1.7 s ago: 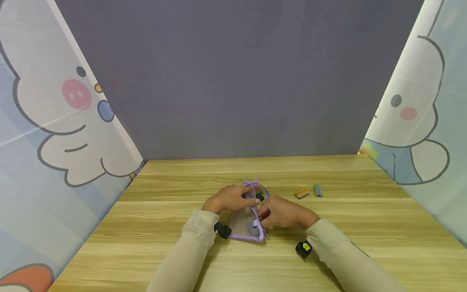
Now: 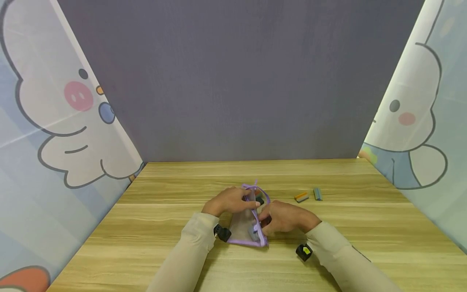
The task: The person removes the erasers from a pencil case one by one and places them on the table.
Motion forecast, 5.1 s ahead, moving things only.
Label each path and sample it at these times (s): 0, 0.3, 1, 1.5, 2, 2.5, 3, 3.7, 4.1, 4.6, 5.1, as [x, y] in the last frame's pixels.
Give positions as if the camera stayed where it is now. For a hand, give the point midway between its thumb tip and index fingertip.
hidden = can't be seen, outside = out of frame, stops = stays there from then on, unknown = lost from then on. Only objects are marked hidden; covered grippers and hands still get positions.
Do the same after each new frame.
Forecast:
flat grey-blue eraser: [255, 234] [255, 234] [257, 234] [261, 225] [263, 220] [263, 218] stops
right hand: [263, 239] [263, 239] [263, 235] [266, 231] [266, 228] [266, 226] [263, 222] [265, 223] [266, 223] [263, 221] [262, 220]

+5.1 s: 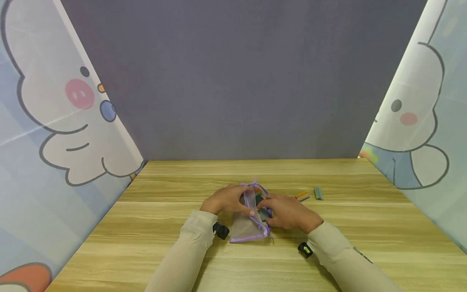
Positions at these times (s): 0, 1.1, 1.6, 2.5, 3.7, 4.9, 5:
flat grey-blue eraser: [265, 214] [266, 214] [266, 214] [267, 211] [287, 205] [314, 199] [316, 198]
right hand: [262, 219] [263, 221] [263, 220] [263, 215] [285, 212] [314, 206] [316, 206]

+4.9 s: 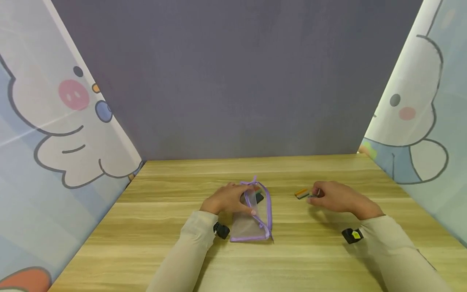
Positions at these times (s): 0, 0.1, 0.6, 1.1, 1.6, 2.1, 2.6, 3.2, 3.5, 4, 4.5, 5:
flat grey-blue eraser: [314, 196] [316, 195] [322, 198] [323, 197] [325, 198] [322, 203] stops
right hand: [313, 203] [315, 203] [324, 205] [326, 205] [327, 205] [326, 204] [325, 196] [320, 192] [317, 193] [312, 195] [297, 194] [280, 194]

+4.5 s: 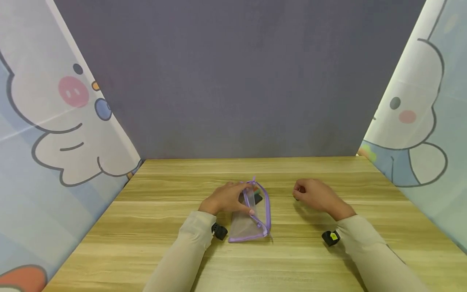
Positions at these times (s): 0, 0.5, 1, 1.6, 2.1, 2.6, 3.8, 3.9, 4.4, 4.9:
right hand: [296, 196] [279, 195] [268, 199] [263, 201] [260, 202] [259, 203] [254, 206] stops

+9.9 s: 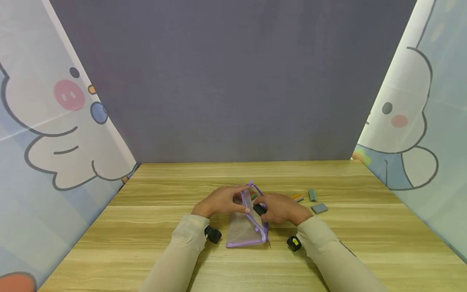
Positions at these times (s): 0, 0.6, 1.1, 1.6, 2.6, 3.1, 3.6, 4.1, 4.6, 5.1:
black eraser: [259, 209] [260, 208] [260, 207] [263, 204] [278, 196] [285, 193] [290, 194] [297, 193] [301, 193] [304, 198]
right hand: [257, 215] [258, 214] [259, 212] [261, 208] [277, 201] [285, 198] [291, 199] [297, 199] [303, 197] [307, 206]

